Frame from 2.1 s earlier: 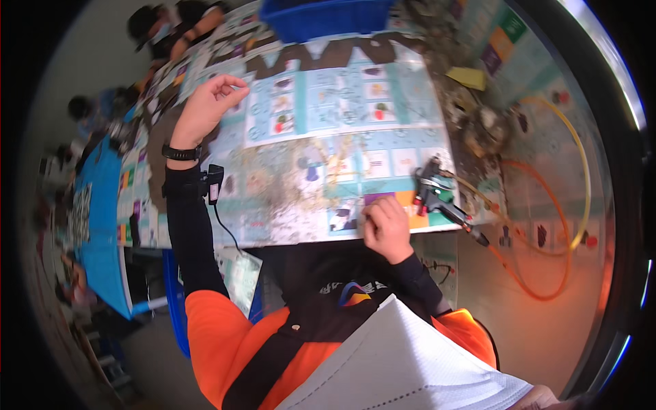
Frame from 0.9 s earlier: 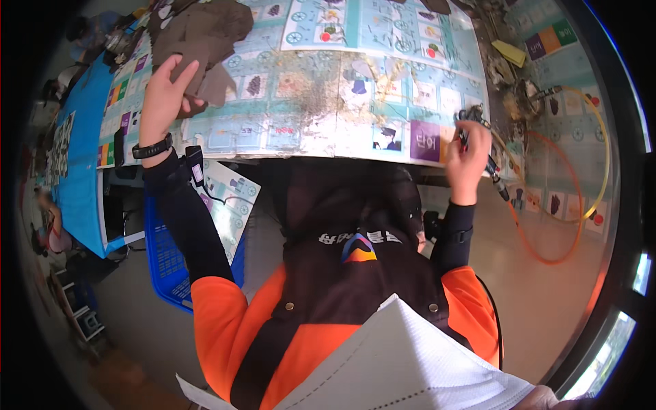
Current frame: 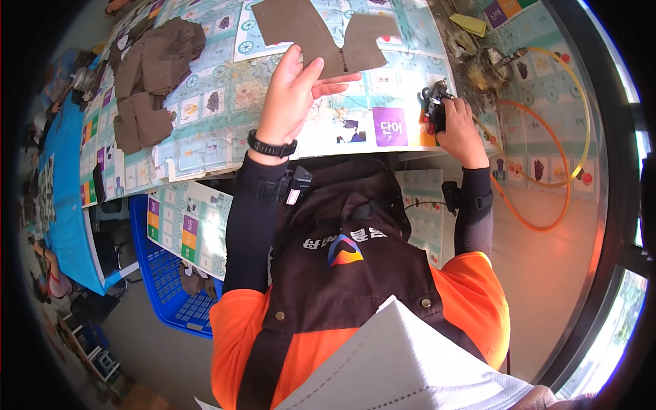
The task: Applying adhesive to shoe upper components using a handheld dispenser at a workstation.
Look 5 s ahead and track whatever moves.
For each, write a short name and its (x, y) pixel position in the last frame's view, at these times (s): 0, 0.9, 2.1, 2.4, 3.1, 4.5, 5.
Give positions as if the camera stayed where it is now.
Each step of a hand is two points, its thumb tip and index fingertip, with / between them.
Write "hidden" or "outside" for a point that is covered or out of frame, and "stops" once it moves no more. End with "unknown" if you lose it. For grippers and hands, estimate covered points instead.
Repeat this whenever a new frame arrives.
black adhesive spray gun: (438, 105) (441, 99) (349, 39) (343, 39) (348, 45) (366, 87) (369, 87)
brown V-shaped shoe upper piece: (341, 57) (336, 90) (340, 95) stops
left hand: (319, 63)/(322, 57) (323, 89)/(316, 95) (256, 118)/(253, 130) stops
right hand: (447, 129)/(447, 101) (454, 117)/(449, 99) (365, 54)/(365, 54) (355, 50)/(362, 55) (364, 59)/(365, 56) (379, 98)/(367, 81) (382, 96)/(378, 91)

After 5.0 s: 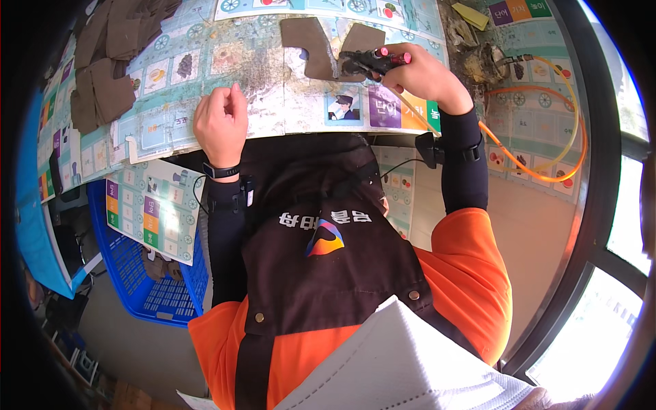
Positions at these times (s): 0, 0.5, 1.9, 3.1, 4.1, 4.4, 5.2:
black adhesive spray gun: (371, 63) (376, 64) (385, 47) (375, 43) (442, 91) stops
brown V-shaped shoe upper piece: (333, 68) (333, 68) (333, 68) (333, 68) (325, 3) outside outside
left hand: (238, 85)/(233, 101) (239, 85)/(234, 100) (239, 84)/(233, 96) (238, 84)/(231, 96) outside outside outside
right hand: (390, 75)/(384, 68) (394, 83)/(390, 78) (396, 66)/(392, 62) (387, 65)/(380, 56) (418, 97)/(423, 79) (418, 97)/(423, 80) (417, 101)/(421, 88)

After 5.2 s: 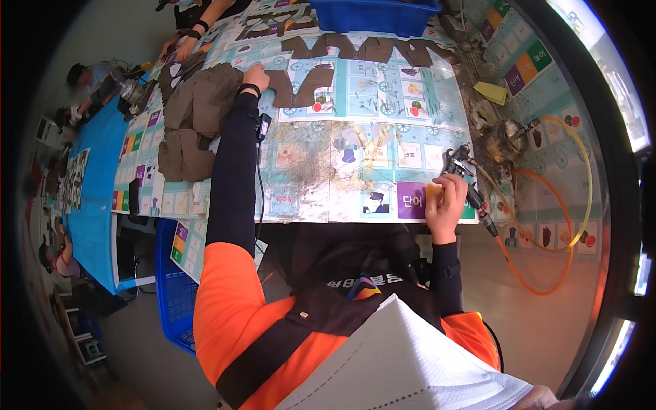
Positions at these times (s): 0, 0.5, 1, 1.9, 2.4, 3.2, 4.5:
black adhesive spray gun: (466, 178) (466, 178) (466, 178) (466, 178) (466, 178) (459, 170) (377, 124)
brown V-shaped shoe upper piece: hidden hidden (193, 156) (220, 191) (364, 165) (369, 170) (369, 170)
left hand: (265, 74)/(264, 69) (230, 97)/(231, 88) (195, 155)/(177, 129) (219, 183)/(210, 176) (345, 148)/(335, 136) (299, 175)/(294, 164) (294, 180)/(297, 175)
right hand: (439, 193)/(440, 181) (432, 190)/(434, 183) (434, 188)/(435, 185) (415, 194)/(414, 182) (396, 161)/(395, 162) (468, 192)/(469, 164) (388, 138)/(393, 139)

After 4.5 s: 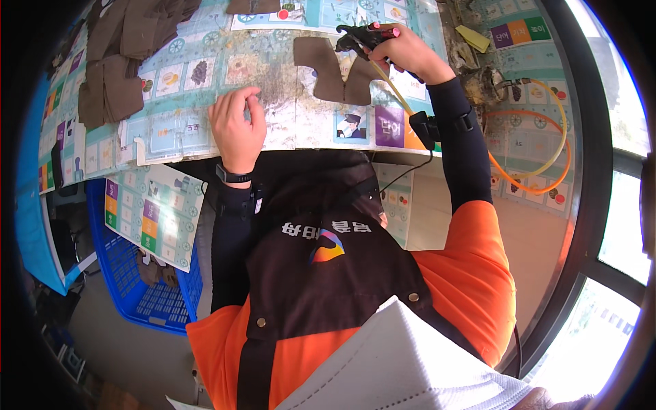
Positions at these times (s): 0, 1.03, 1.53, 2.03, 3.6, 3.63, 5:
black adhesive spray gun: (364, 39) (370, 55) (374, 72) (377, 90) (401, 63) (400, 64) (386, 77)
right hand: (377, 55)/(382, 58) (390, 77)/(392, 72) (384, 90)/(386, 87) (390, 112)/(386, 103) (409, 82)/(406, 81) (408, 84)/(404, 82) (395, 100)/(391, 92)

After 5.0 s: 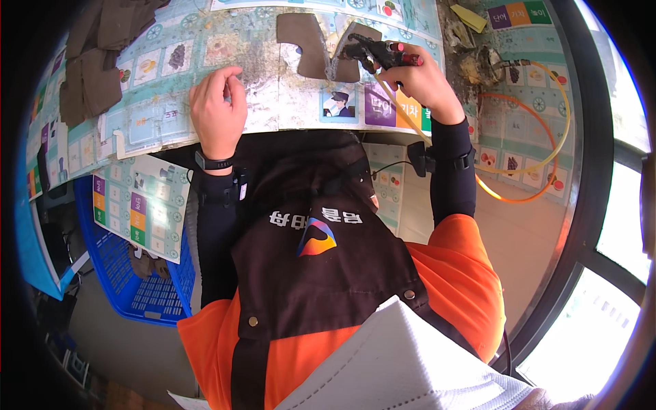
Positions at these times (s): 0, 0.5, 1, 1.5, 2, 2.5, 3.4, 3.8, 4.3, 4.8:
black adhesive spray gun: (376, 52) (371, 35) (411, 52) (435, 96) (448, 109) stops
brown V-shaped shoe upper piece: (330, 68) (330, 68) (330, 68) (327, 65) outside outside stops
left hand: (234, 77)/(240, 71) (234, 76)/(240, 70) (250, 53)/(246, 35) (293, 24)/(289, 11) outside (334, 9)/(329, 14) outside outside outside outside
right hand: (386, 76)/(381, 68) (377, 58)/(376, 53) (418, 72)/(418, 51) (440, 114)/(448, 90) (413, 102)/(416, 86) (408, 101)/(410, 90) (405, 101)/(405, 92) unknown

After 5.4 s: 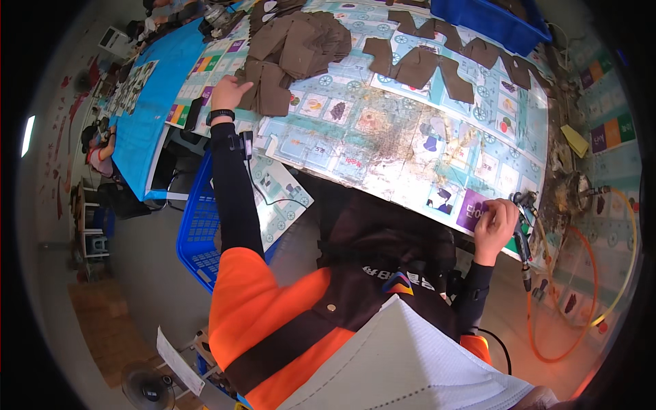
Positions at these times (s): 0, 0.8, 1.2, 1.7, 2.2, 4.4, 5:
black adhesive spray gun: (523, 225) (523, 225) (523, 225) (523, 225) (523, 225) (525, 195) (471, 119)
brown V-shaped shoe upper piece: (261, 87) (269, 90) (321, 97) (435, 168) (446, 156) (448, 162) (448, 162)
left hand: (250, 83)/(231, 79) (277, 82)/(271, 73) (323, 95)/(325, 83) (431, 142)/(431, 137) (432, 127)/(421, 119) (350, 141)/(357, 142) (365, 146)/(366, 146)
right hand: (490, 211)/(490, 204) (496, 215)/(495, 209) (437, 201)/(445, 170) (481, 165)/(480, 159) (484, 140)/(491, 136) (527, 209)/(527, 195) (479, 138)/(479, 136)

